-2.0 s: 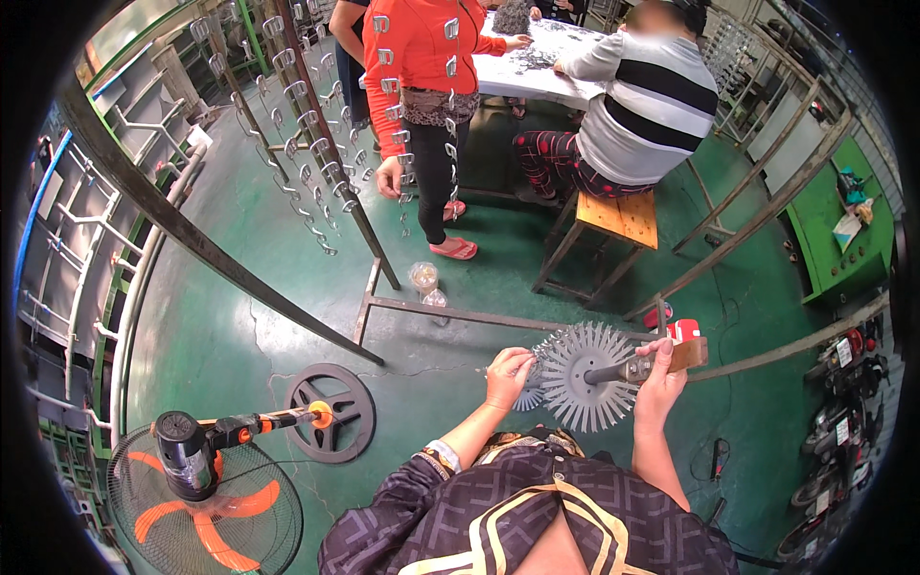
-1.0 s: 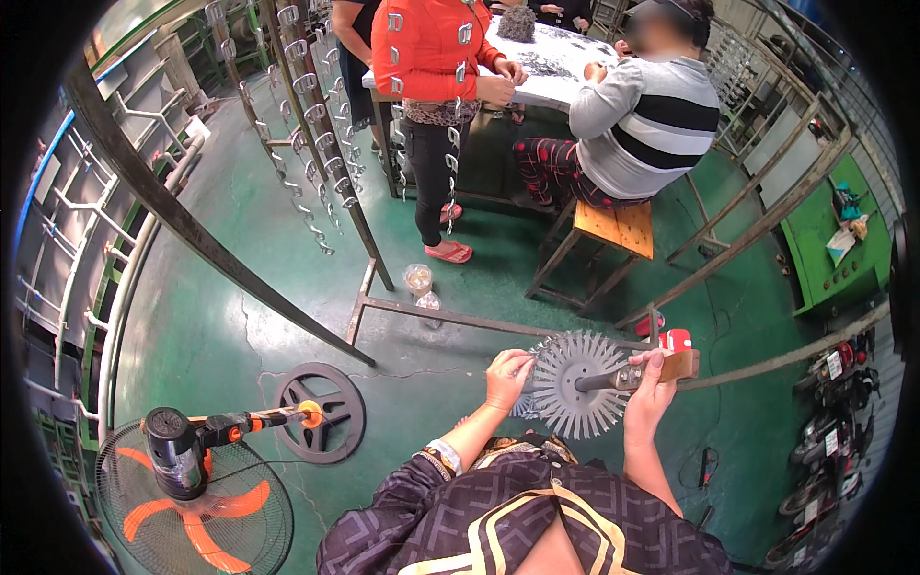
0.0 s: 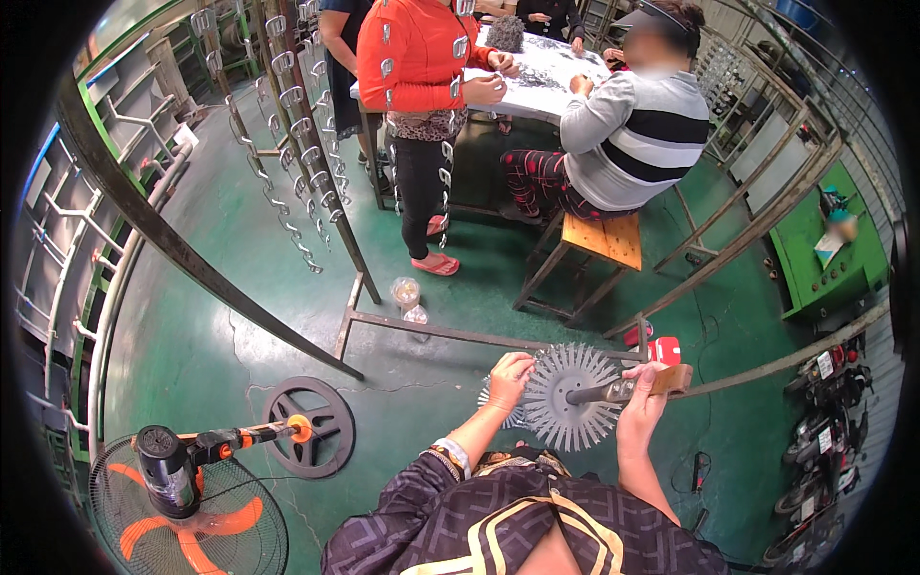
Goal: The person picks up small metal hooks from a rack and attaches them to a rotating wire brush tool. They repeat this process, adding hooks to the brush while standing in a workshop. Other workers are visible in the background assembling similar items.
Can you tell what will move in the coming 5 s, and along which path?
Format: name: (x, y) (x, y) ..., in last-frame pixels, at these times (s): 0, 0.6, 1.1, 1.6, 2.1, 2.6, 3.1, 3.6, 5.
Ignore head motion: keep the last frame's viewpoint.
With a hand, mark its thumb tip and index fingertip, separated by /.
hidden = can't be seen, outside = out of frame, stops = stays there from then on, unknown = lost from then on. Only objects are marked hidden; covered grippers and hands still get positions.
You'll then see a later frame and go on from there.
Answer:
string of metal hooks: (260, 177) (260, 177) (260, 177) (260, 177) (260, 177) (260, 177) (254, 94) (258, 109) (406, 328)
left hand: (530, 371)/(531, 362) (527, 371)/(527, 365) (525, 380)/(528, 375) (430, 290)/(431, 286) unknown

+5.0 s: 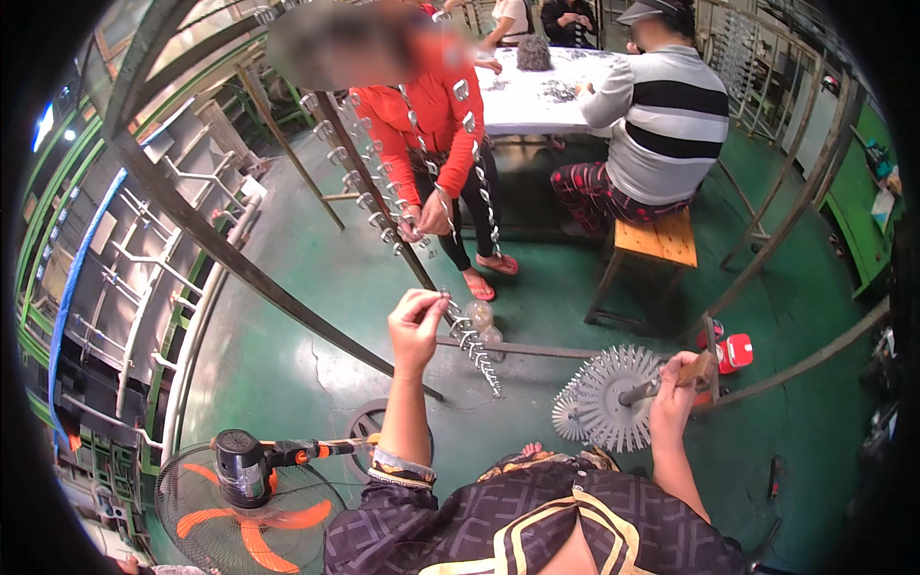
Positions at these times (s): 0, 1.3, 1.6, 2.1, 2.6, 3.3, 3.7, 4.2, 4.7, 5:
string of metal hooks: (470, 342) (580, 390) (581, 388) (582, 386) (581, 389) (577, 390) (577, 393) hidden hidden hidden
left hand: (443, 301)/(444, 298) (576, 379)/(576, 372) (578, 378)/(578, 370) (579, 379)/(580, 371) (575, 380)/(577, 372) (574, 381)/(572, 376) (575, 387)/(575, 381) (489, 305)/(489, 298) (244, 32)/(244, 33) (257, 9)/(259, 12)

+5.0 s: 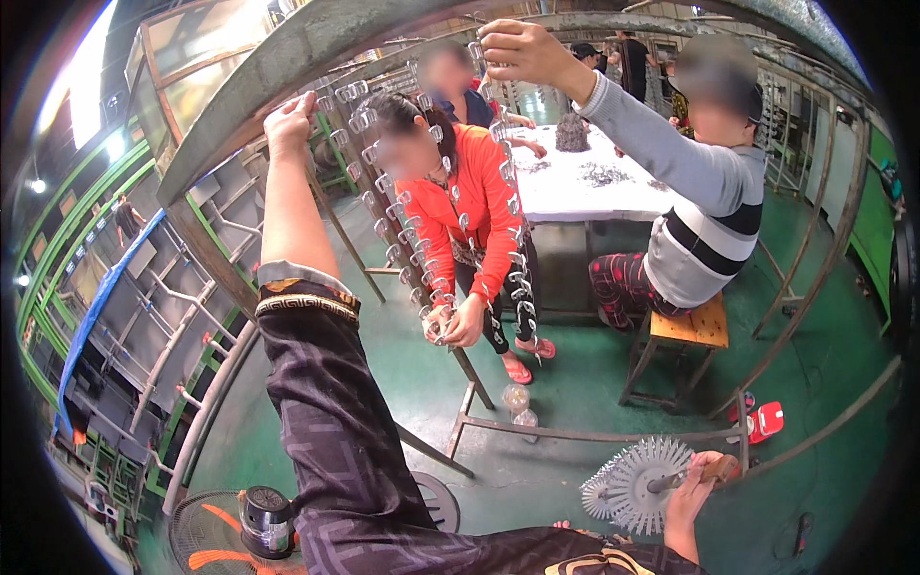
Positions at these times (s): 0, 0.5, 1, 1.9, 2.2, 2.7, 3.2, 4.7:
grey spoked hanging rack with handle: (657, 484) (659, 484) (671, 492) (686, 492) (685, 493) (675, 493) (664, 488) (659, 485)
string of metal hooks: (385, 230) (394, 241) (393, 260) (470, 421) (522, 456) (595, 475) (613, 477) hidden
left hand: (310, 89)/(312, 92) (315, 91)/(314, 94) (295, 101)/(296, 103) (391, 332)/(394, 327) (498, 412)/(498, 412) (602, 464)/(601, 461) (623, 465)/(622, 461) (343, 79)/(341, 79)
right hand: (698, 462)/(699, 462) (697, 463)/(698, 465) (708, 475)/(708, 472) (733, 478)/(726, 468) (730, 483)/(726, 469) (727, 488)/(721, 478) (713, 496)/(713, 482) (715, 482)/(713, 476)

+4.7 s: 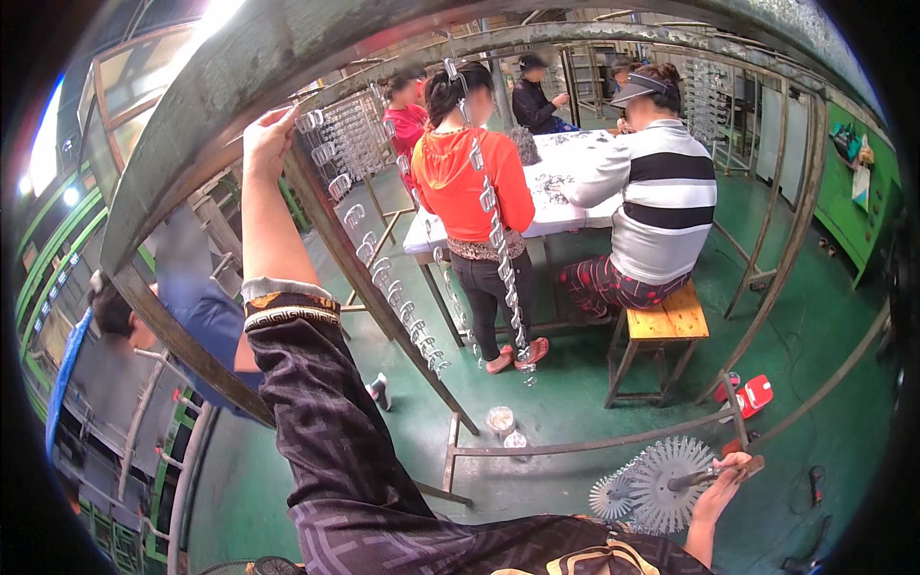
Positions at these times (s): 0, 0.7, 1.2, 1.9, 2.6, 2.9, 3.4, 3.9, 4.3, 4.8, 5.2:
string of metal hooks: (377, 266) (376, 250) (370, 259) (365, 272) (362, 273) (355, 292) (386, 349) (502, 434) (574, 466) (609, 468) (620, 468)
left hand: (298, 108)/(295, 109) (303, 98)/(300, 100) (290, 104)/(293, 103) (280, 117)/(287, 115) (266, 112)/(273, 110) (261, 129)/(262, 130) (317, 239)/(317, 234) (481, 394)/(480, 392) (580, 439)/(579, 436) (622, 444)/(619, 443) (635, 447)/(634, 443)
right hand: (734, 468)/(730, 462) (731, 468)/(726, 463) (731, 466)/(726, 461) (730, 473)/(729, 464) (732, 466)/(727, 462) (729, 464)/(727, 461) (729, 461)/(727, 463) (723, 463)/(722, 464) (717, 467)/(715, 466) (708, 474)/(709, 472) (711, 472)/(710, 471)

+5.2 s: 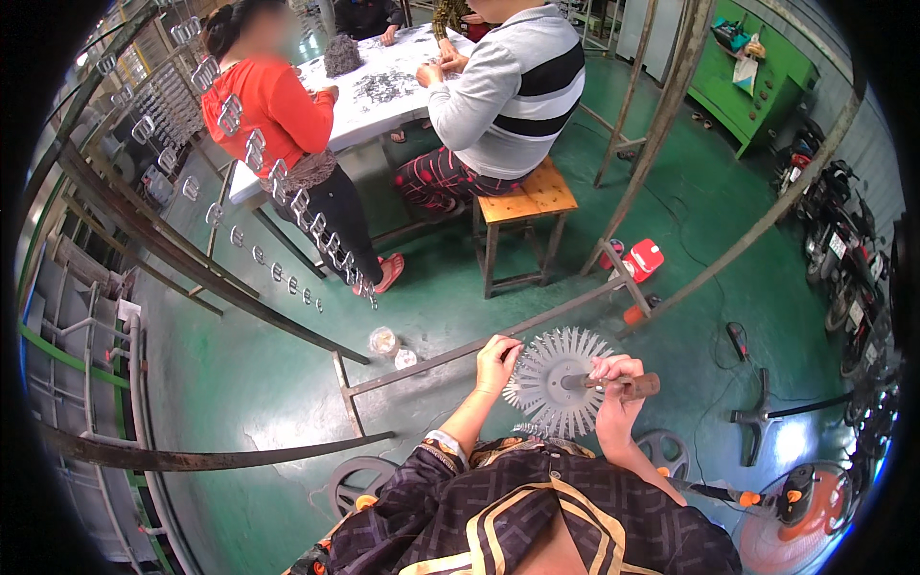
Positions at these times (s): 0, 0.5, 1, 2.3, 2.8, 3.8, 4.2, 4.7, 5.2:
left hand: (520, 348)/(517, 344) (527, 347)/(526, 341) (530, 346)/(532, 339) (529, 349)/(536, 339) (529, 348)/(532, 341) (518, 358)/(519, 351) (520, 360)/(521, 351) (377, 287)/(376, 279) (158, 22)/(145, 19)

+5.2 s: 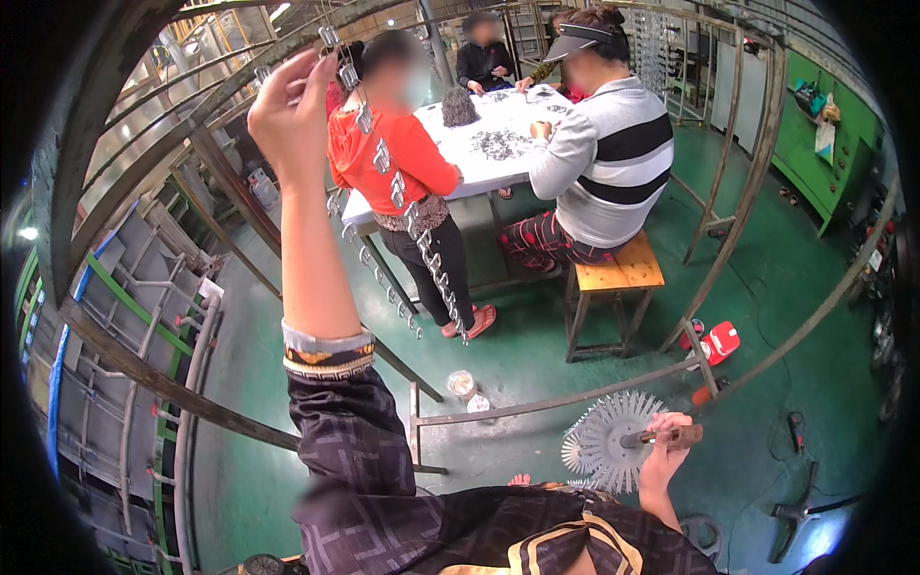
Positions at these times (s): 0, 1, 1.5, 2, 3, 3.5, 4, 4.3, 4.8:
grey spoked hanging rack with handle: (630, 440) (635, 442) (636, 438) (637, 433) (636, 436) (638, 441) (650, 443) (654, 440) (648, 435)
string of metal hooks: (408, 213) (403, 229) (484, 356) (555, 426) hidden hidden hidden hidden hidden
string of metal hooks: (404, 213) (404, 213) (404, 213) (404, 213) (404, 213) (399, 215) (391, 211) (424, 236) (535, 385)
left hand: (324, 63)/(309, 55) (320, 46)/(316, 41) (468, 297)/(466, 288) (563, 408)/(562, 402) (556, 359)/(557, 353) (339, 40)/(314, 35) (328, 17)/(315, 18) (353, 50)/(350, 44) (524, 333)/(526, 327)

